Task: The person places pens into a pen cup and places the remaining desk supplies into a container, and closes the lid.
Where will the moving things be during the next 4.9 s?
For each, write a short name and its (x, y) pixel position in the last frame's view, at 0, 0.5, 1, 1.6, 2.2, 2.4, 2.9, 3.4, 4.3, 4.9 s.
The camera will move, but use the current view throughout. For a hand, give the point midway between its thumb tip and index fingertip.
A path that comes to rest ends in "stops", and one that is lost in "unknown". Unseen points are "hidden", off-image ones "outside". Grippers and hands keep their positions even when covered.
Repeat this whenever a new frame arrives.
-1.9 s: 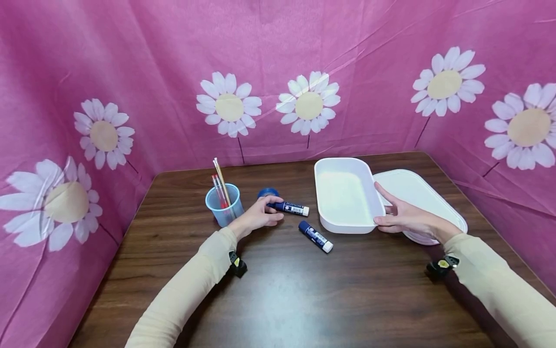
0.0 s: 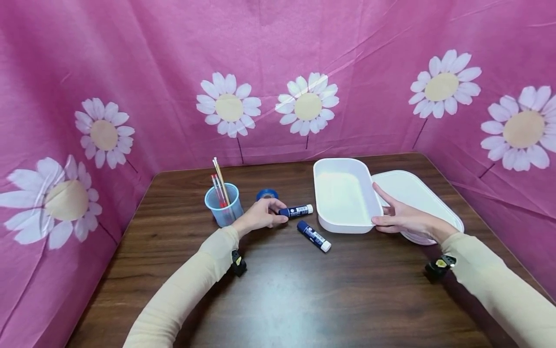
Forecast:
blue and white glue stick: (296, 211) (296, 210) (297, 206) (297, 186) (313, 188) (321, 188) (341, 181) (349, 186) (353, 198) (353, 199)
left hand: (292, 215) (293, 212) (294, 204) (290, 178) (316, 169) (327, 169) (350, 162) (358, 169) (360, 184) (357, 184)

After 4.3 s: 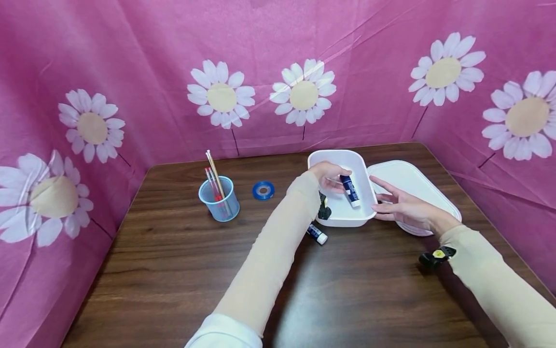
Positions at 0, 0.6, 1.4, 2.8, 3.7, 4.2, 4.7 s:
blue tape roll: (263, 190) (263, 190) (263, 190) (263, 190) (266, 189) (274, 194) (287, 191)
left hand: (357, 176) (355, 177) (341, 165) (272, 182) (275, 187) (282, 187) (290, 181)

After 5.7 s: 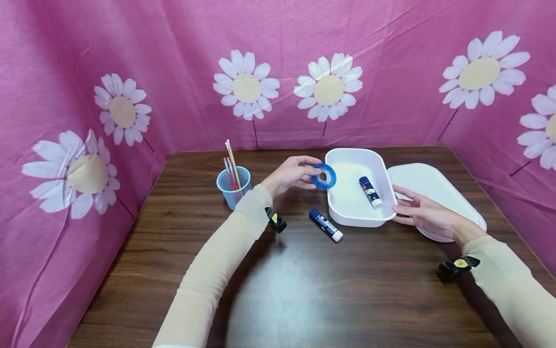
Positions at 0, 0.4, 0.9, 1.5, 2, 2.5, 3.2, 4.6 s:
blue tape roll: (323, 176) (335, 184) (346, 181) (355, 198) stops
left hand: (327, 168) (337, 174) (353, 172) (362, 188) (362, 183) (364, 181) (371, 171) (320, 213)

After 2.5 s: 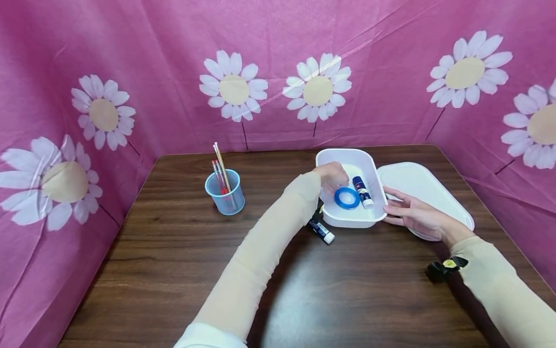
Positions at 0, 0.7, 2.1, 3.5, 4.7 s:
left hand: (355, 182) (361, 171) (311, 215) (318, 218) (319, 217)

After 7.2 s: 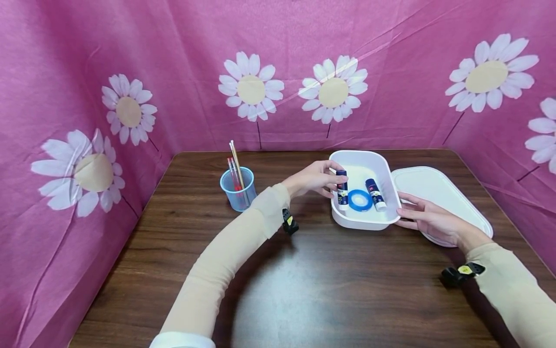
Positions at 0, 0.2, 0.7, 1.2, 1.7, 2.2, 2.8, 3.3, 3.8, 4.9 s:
left hand: (353, 176) (352, 177) (356, 181) (355, 185) (355, 183) (355, 183) (353, 173) (343, 198) stops
right hand: (406, 203) (406, 203) (406, 204) (406, 203) (405, 203) (405, 203) (407, 200) (406, 203) (406, 206) (479, 198)

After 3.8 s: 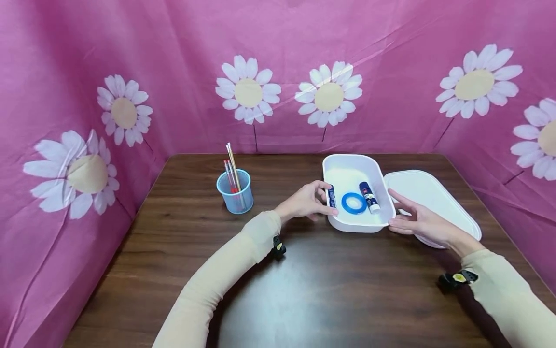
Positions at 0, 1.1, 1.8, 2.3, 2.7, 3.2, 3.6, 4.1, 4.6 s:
white plastic container lid: (430, 208) (430, 208) (430, 208) (431, 208) (428, 209) (428, 204) (428, 199) (425, 195) (416, 189)
right hand: (399, 208) (469, 200) (488, 223) (475, 231) (481, 228) unknown

